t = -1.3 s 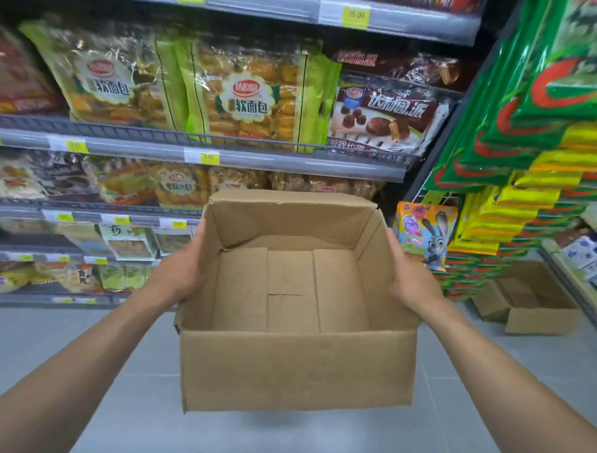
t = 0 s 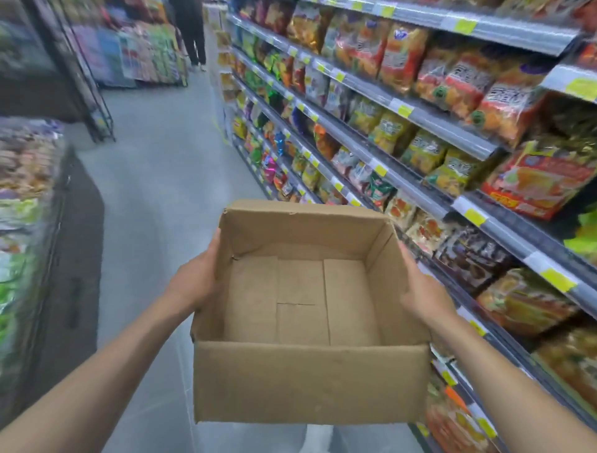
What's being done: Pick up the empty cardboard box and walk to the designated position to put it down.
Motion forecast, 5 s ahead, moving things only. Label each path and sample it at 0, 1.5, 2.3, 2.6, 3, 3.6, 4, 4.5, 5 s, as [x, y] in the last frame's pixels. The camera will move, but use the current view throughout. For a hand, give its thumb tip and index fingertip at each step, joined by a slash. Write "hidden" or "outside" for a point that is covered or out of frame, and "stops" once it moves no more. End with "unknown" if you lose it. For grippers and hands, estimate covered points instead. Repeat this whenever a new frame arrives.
empty open cardboard box: [311, 313] [192, 123] [170, 82] [161, 69] [159, 62] [149, 50] [151, 46] [170, 48] [182, 60]
left hand: [216, 276]/[222, 221] [132, 117]/[129, 91] [125, 80]/[120, 60] [119, 65]/[115, 47] [122, 57]/[118, 42] [117, 46]/[115, 31] [125, 41]/[126, 30] [157, 43]/[160, 34] [180, 57]/[185, 50]
right hand: [410, 296]/[401, 239] [237, 114]/[226, 88] [206, 77]/[195, 56] [195, 66]/[186, 47] [189, 60]/[182, 44] [177, 51]/[171, 37] [178, 49]/[176, 36] [192, 56]/[194, 44] [191, 69]/[201, 62]

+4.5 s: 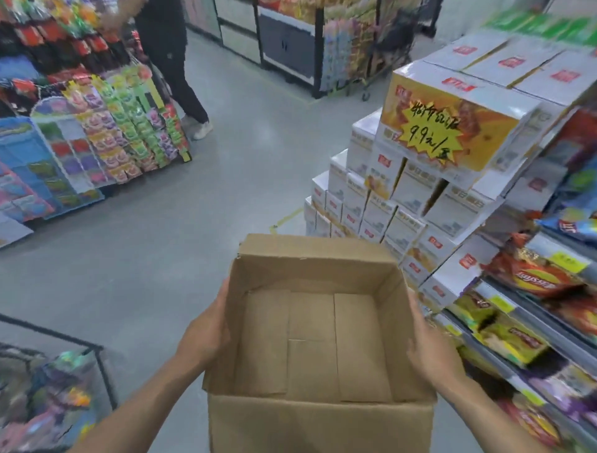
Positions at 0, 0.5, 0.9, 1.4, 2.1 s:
empty open cardboard box: [319, 347] [328, 312] [337, 326] [336, 339] [337, 344]
left hand: [231, 315]/[232, 272] [283, 265]/[297, 240] [309, 278]/[316, 269] [313, 305]/[326, 289] [313, 311]/[328, 296]
right hand: [417, 345]/[414, 287] [402, 370]/[422, 322] [384, 386]/[411, 356] [370, 384]/[391, 363] [369, 384]/[387, 365]

